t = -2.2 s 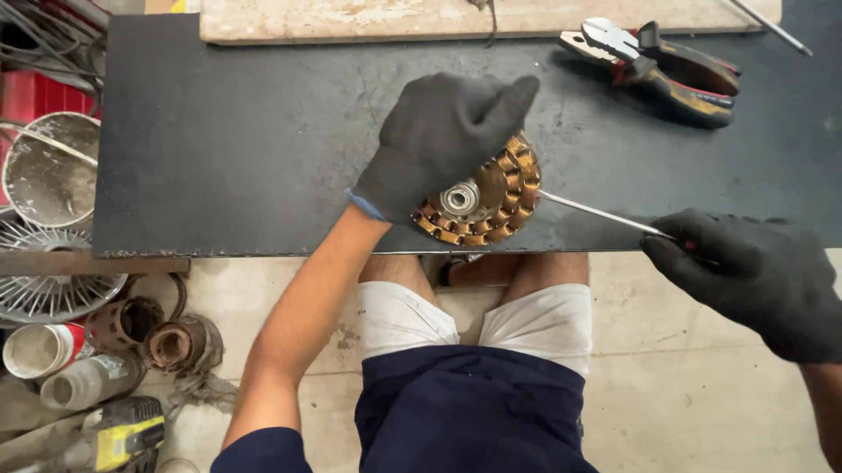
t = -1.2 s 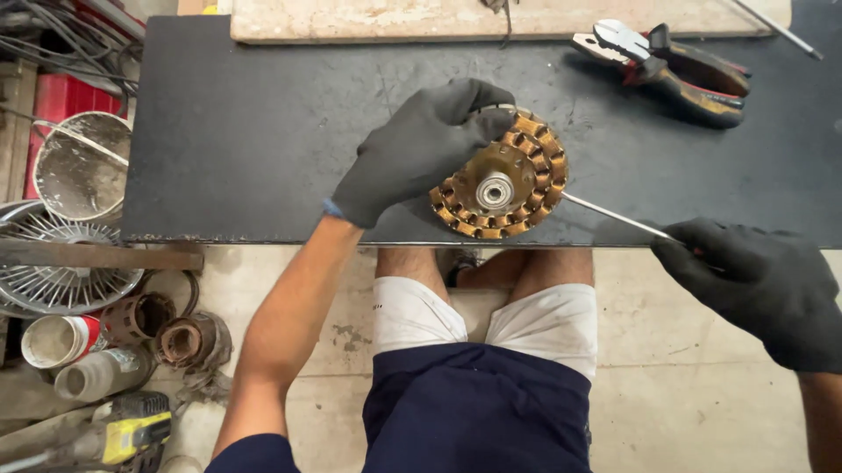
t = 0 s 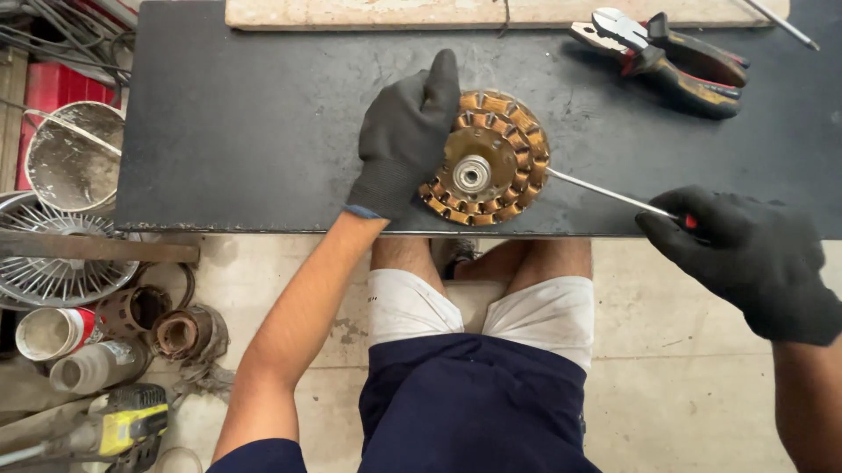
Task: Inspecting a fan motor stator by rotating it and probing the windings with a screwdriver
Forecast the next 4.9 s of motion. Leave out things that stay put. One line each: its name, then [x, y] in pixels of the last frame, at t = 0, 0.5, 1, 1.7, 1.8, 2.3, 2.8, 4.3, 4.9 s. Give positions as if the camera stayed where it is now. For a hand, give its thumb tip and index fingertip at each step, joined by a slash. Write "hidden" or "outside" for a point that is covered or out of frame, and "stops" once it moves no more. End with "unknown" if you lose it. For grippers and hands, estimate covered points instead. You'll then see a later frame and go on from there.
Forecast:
fan motor stator with copper windings: [483, 158] [471, 152] [470, 148] [472, 148] [474, 149] [477, 149] [476, 147] [405, 170] [410, 172]
red-handled screwdriver: [659, 213] [613, 245] [582, 244] [594, 256] [598, 259] [604, 269] [602, 270] [517, 267] [510, 268]
left hand: [448, 57]/[446, 122] [424, 58]/[428, 136] [418, 58]/[423, 132] [423, 64]/[410, 134] [420, 69]/[417, 135] [400, 77]/[437, 89] [402, 80]/[429, 77] [399, 146]/[399, 89] [395, 143]/[405, 91]
right hand: [653, 218]/[661, 210] [622, 288]/[616, 227] [574, 280]/[581, 213] [587, 292]/[593, 230] [592, 292]/[596, 232] [596, 296]/[590, 251] [595, 297]/[590, 256] [530, 305]/[525, 252] [521, 306]/[517, 253]

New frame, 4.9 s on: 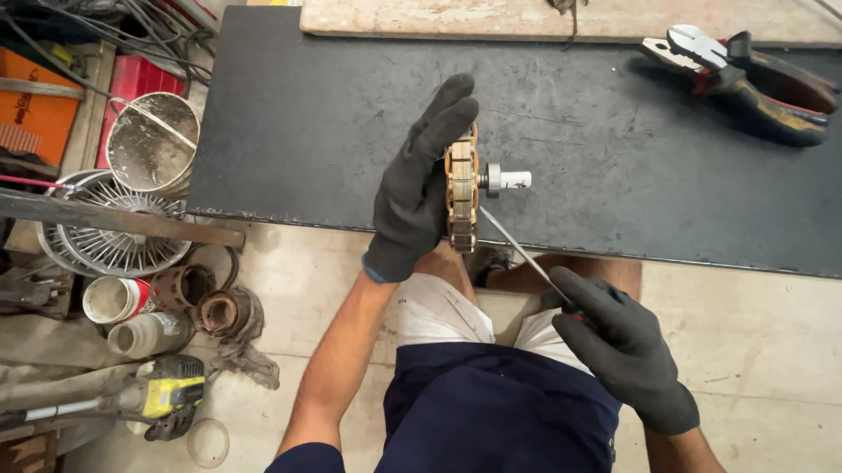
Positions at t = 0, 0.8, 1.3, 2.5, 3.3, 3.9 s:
fan motor stator with copper windings: [464, 184] [468, 193] [468, 193] [524, 189] [529, 185] [529, 179]
red-handled screwdriver: [553, 285] [555, 286] [554, 285] [593, 291] [574, 307] [573, 318]
left hand: [451, 154]/[468, 106] [454, 167]/[472, 131] [451, 168]/[473, 132] [484, 177]/[529, 110] [491, 174]/[526, 106] [486, 171]/[522, 100]
right hand: [561, 324]/[561, 270] [563, 327]/[565, 278] [559, 323]/[561, 276] [599, 334]/[597, 301] [571, 361]/[581, 313] [571, 365]/[579, 316]

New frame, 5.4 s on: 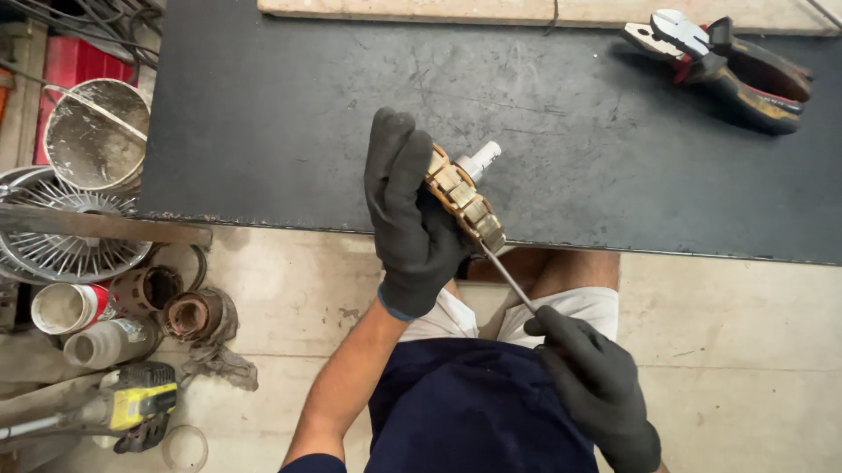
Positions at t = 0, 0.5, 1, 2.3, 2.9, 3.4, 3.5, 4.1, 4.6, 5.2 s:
fan motor stator with copper windings: [462, 194] [458, 195] [463, 188] [456, 148] [440, 139] [447, 133] stops
red-handled screwdriver: [537, 317] [508, 330] [576, 293] [568, 256] [591, 246] [685, 140] [685, 131] stops
left hand: [434, 192]/[422, 139] [427, 180]/[417, 128] [440, 208]/[409, 157] [446, 151]/[411, 86] [399, 127]/[385, 73] [385, 117]/[394, 109] [383, 120]/[386, 123] [385, 143]/[385, 120] [385, 125]/[388, 138] [381, 141]/[389, 123]
right hand: [547, 351]/[538, 314] [508, 364]/[513, 313] [578, 314]/[574, 283] [569, 281]/[568, 240] [589, 272]/[596, 235] [679, 170]/[684, 143] [676, 160]/[686, 132] [685, 165]/[694, 128] stops

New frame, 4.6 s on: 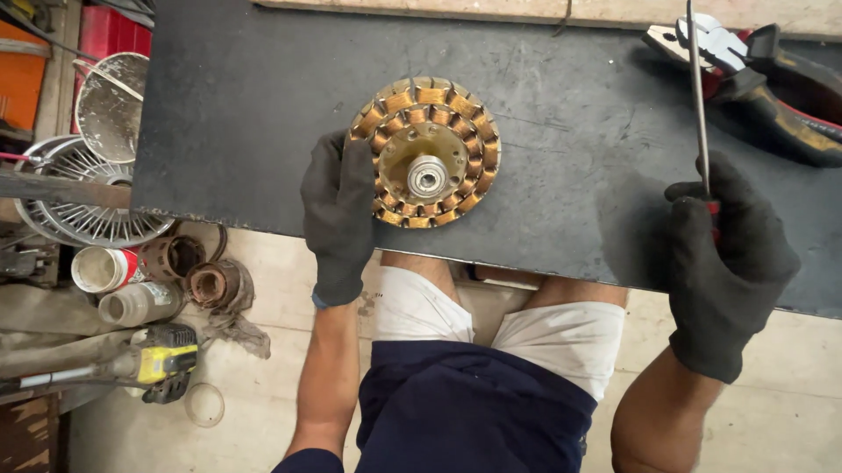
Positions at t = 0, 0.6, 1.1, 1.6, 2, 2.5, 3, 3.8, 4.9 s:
left hand: [356, 143]/[365, 153] [349, 162]/[364, 139] [350, 146]/[365, 147] [346, 159]/[366, 142] [345, 162]/[364, 143] [343, 162]/[362, 155] [362, 161]/[370, 149] stops

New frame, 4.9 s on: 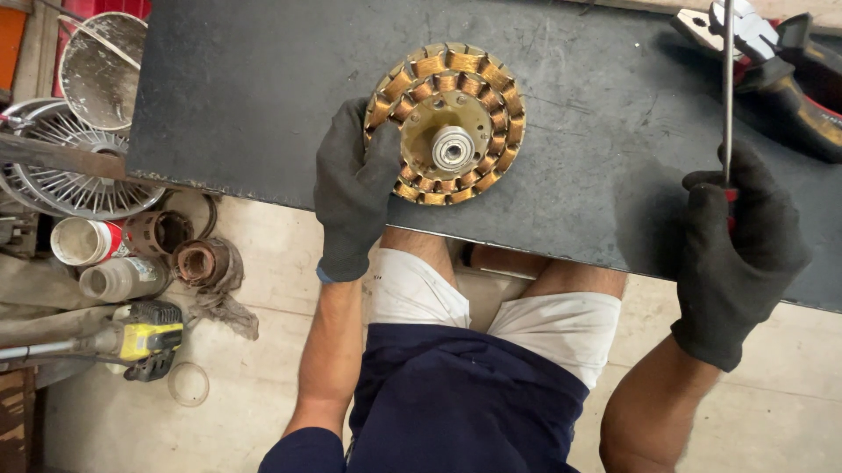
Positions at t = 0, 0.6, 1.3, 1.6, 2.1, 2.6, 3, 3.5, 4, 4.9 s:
fan motor stator with copper windings: [445, 124] [444, 123] [453, 120] [469, 102] [474, 88] [475, 89] [472, 93] [473, 96] [472, 98] [444, 132]
left hand: [386, 127]/[394, 116] [386, 127]/[395, 117] [381, 130]/[386, 91] [405, 142]/[386, 81] [417, 144]/[393, 80] [411, 135]/[393, 79] [409, 135]/[396, 86] [396, 135]/[393, 105] [403, 136]/[376, 79] [403, 130]/[366, 66]
right hand: [710, 188]/[739, 151] [712, 188]/[735, 151] [713, 188]/[739, 147] [708, 189]/[736, 155] [706, 191]/[730, 154] [705, 191]/[729, 155] [708, 191]/[728, 154] [710, 189]/[734, 149] [711, 191]/[729, 155] [725, 197]/[738, 153]

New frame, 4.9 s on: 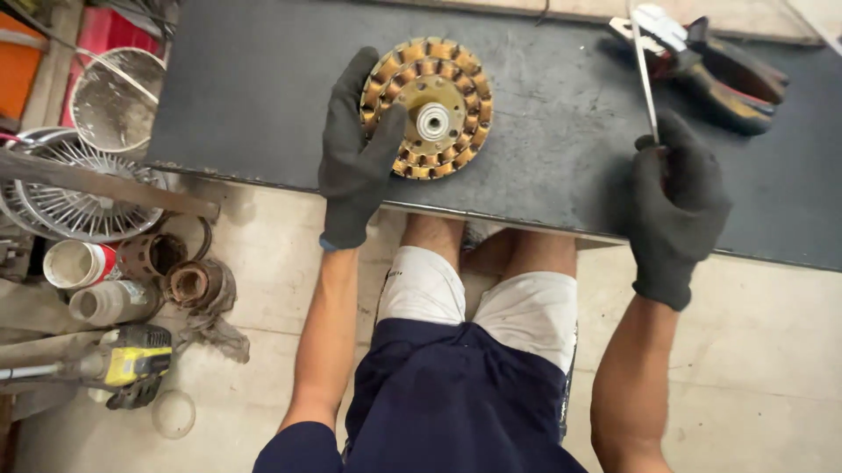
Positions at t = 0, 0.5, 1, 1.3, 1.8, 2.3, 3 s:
fan motor stator with copper windings: [426, 109] [425, 108] [430, 98] [409, 54] [131, 263] outside outside
red-handled screwdriver: [653, 124] [618, 133] [633, 152] stops
utility knife with black and yellow handle: [701, 75] [701, 75] [701, 75] [659, 53] outside [268, 56] [260, 98]
left hand: [393, 106]/[362, 57] [385, 85]/[369, 56] [404, 101]/[414, 91] [369, 146]/[383, 134] [74, 260]/[94, 246] outside outside
right hand: [657, 156]/[662, 119] [622, 164]/[632, 137] unknown

